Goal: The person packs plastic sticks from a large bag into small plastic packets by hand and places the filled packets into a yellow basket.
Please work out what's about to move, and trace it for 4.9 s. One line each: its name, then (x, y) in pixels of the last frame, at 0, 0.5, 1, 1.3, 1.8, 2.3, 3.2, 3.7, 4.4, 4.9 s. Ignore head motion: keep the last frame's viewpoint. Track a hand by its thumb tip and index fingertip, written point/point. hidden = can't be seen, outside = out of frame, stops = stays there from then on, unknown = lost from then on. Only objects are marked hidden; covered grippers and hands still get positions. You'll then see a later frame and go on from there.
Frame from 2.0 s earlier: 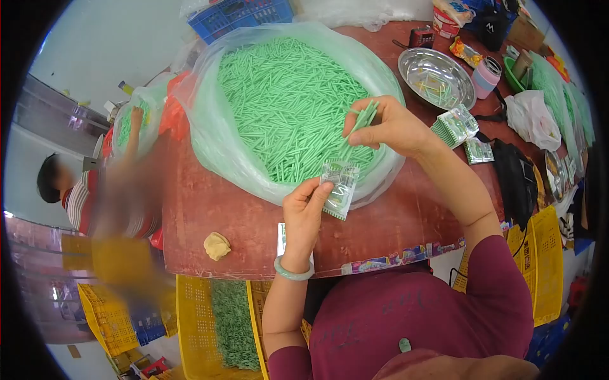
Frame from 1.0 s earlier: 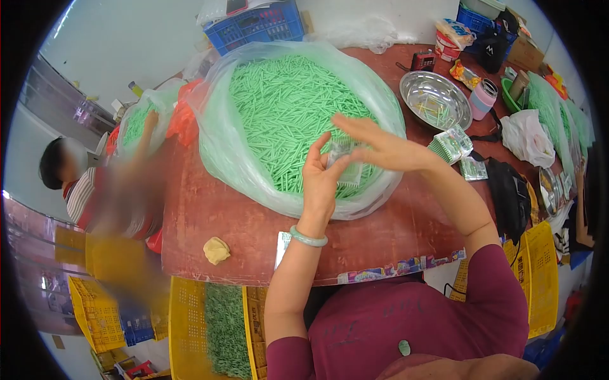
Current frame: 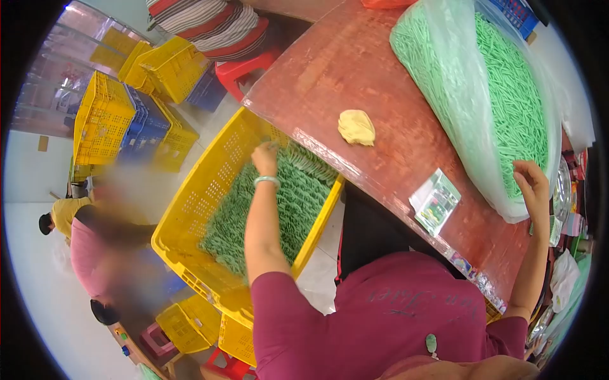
large plastic bag of green sticks: (485, 104) (485, 104) (485, 104) (485, 104) (485, 104) (493, 105) (491, 111) (491, 115) (497, 117) (498, 119)
left hand: (276, 146)/(272, 141) (252, 133)/(257, 134) (342, 135)/(337, 132) (442, 200)/(438, 193) (444, 199)/(435, 189) (483, 156)/(500, 150) (466, 183)/(484, 175) (475, 206)/(489, 199) (483, 218)/(499, 204) (485, 220)/(499, 209)
right hand: (518, 174)/(516, 165) (535, 183)/(536, 176) (521, 194)/(522, 186) (531, 177)/(530, 171) (506, 169)/(510, 161) (491, 186)/(491, 179) (497, 222)/(512, 198) (490, 231)/(504, 215) (512, 225)/(526, 207) (509, 231)/(520, 216)

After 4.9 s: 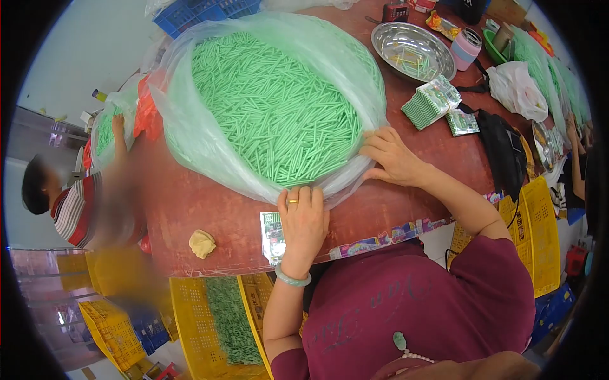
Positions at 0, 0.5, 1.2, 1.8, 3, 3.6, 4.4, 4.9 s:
small plastic packet: (272, 237) (272, 237) (272, 237) (272, 237) (272, 237) (273, 239) (258, 249) (256, 248)
left hand: (324, 208)/(321, 189) (343, 202)/(336, 183) (352, 194)/(345, 167) (352, 195)/(343, 169) (274, 241)/(263, 240) (267, 240)/(264, 241) (253, 249)/(253, 251) (251, 248)/(251, 251)
right hand: (366, 179)/(365, 152) (365, 155)/(369, 128) (378, 155)/(376, 131) (359, 124)/(351, 122) (346, 143)/(336, 136) (344, 147)/(334, 133) (347, 142)/(335, 128) (344, 144)/(329, 135)

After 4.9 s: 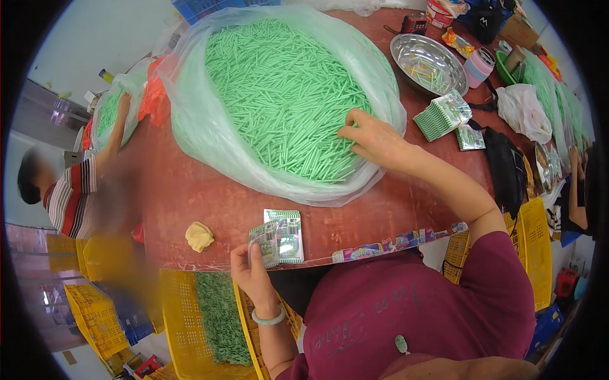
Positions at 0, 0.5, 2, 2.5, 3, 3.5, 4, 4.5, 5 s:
small plastic packet: (267, 244) hidden (278, 249) (278, 248) (278, 247) (279, 247) (293, 235) (316, 220) (340, 180)
bunch of green plastic sticks: hidden hidden hidden (356, 136) (360, 133) (369, 116) (363, 125) (368, 123) (377, 101)
right hand: (358, 147)/(345, 137) (343, 142)/(340, 137) (361, 143)/(353, 137) (360, 143)/(349, 135) (362, 137)/(358, 130) (363, 126)/(363, 119) (358, 134)/(356, 127) (362, 128)/(362, 121) (373, 103)/(372, 100)

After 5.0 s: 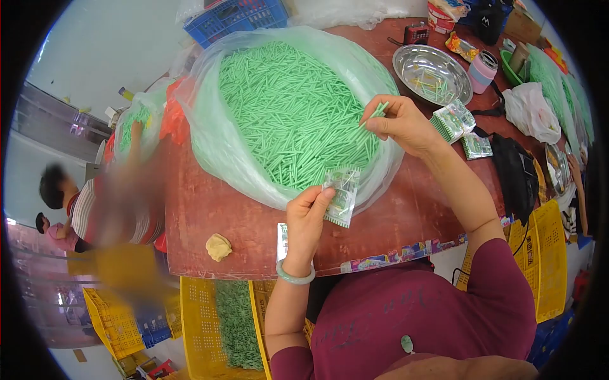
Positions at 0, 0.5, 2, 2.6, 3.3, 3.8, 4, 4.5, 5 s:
small plastic packet: (341, 197) (339, 191) (342, 189) (353, 167) (248, 237) (217, 282) (222, 271) hidden hidden
bunch of green plastic sticks: (370, 123) (345, 142) (352, 143) (350, 160) hidden hidden hidden hidden hidden
left hand: (331, 191)/(335, 190) (329, 188)/(331, 194) (331, 185)/(334, 185) (351, 159)/(349, 143) (244, 242)/(238, 227) (217, 282)/(215, 281) (222, 269)/(222, 267) (179, 283)/(174, 283) (285, 250)/(278, 247)
right hand: (366, 124)/(365, 122) (344, 139)/(342, 136) (354, 144)/(351, 138) (343, 145)/(319, 124) (297, 204)/(266, 191) (305, 164)/(291, 153) (309, 161)/(298, 151) (355, 141)/(352, 136) (362, 167)/(347, 153)

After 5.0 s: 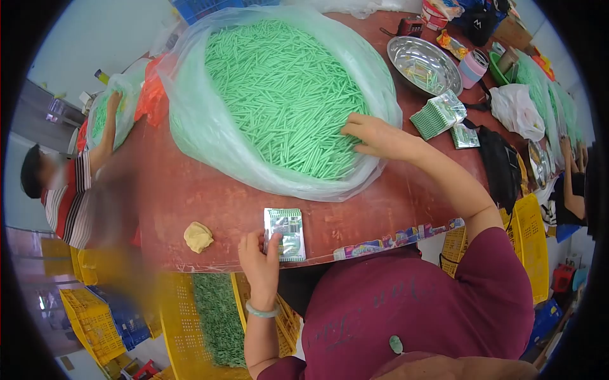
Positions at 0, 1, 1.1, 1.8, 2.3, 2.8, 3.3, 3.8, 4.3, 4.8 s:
small plastic packet: (285, 235) (267, 236) (259, 238) (316, 225) (339, 190) (341, 182) (335, 142) (330, 142) (169, 289) (197, 266)
bunch of green plastic sticks: hidden hidden (354, 137) (362, 123) (366, 115) (346, 144) (334, 133) hidden hidden hidden
left hand: (275, 237)/(267, 234) (258, 234)/(256, 236) (248, 238)/(248, 236) (307, 214)/(304, 205) (329, 179)/(330, 178) (331, 168)/(334, 165) (315, 126)/(325, 121) (311, 131)/(318, 124) (171, 298)/(160, 288) (200, 266)/(199, 264)
right hand: (358, 148)/(344, 133) (359, 142)/(344, 133) (359, 142)/(346, 130) (359, 130)/(357, 124) (359, 119)/(356, 114) (342, 153)/(337, 149) (347, 140)/(317, 107) (336, 133)/(320, 101) (295, 177)/(268, 158) (305, 151)/(293, 139)

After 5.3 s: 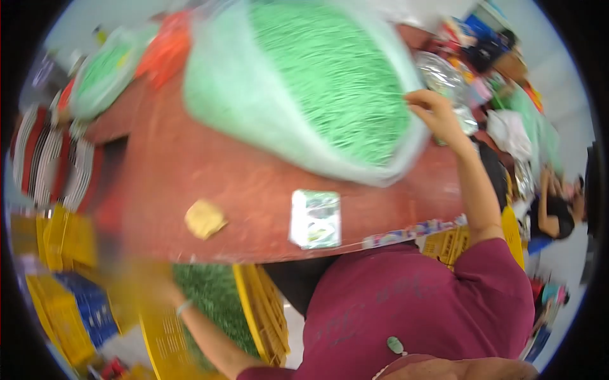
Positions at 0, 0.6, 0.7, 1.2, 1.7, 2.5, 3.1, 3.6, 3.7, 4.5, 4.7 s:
small plastic packet: (317, 218) (317, 218) (317, 218) (317, 218) (324, 215) (332, 222) (351, 215) (390, 158) (388, 156) (410, 136) (413, 123)
bunch of green plastic sticks: hidden hidden hidden hidden hidden hidden (398, 115) (408, 113) (420, 104) (423, 101) (414, 114)
left hand: (153, 271)/(147, 268) (297, 225)/(292, 219) (299, 223)/(292, 217) (313, 217)/(303, 213) (311, 215)/(308, 214) (326, 218)/(323, 207) (346, 208)/(346, 197) (388, 147)/(386, 151) (386, 146)/(383, 151) (410, 132)/(404, 118) (416, 120)/(411, 105)
right hand: (413, 107)/(408, 97) (407, 130)/(402, 126) (403, 130)/(396, 120) (396, 132)/(391, 124) (396, 131)/(390, 122) (394, 129)/(391, 120) (397, 124)/(392, 113) (402, 123)/(400, 113) (413, 116)/(410, 109) (421, 112)/(409, 107) (428, 93)/(403, 81)

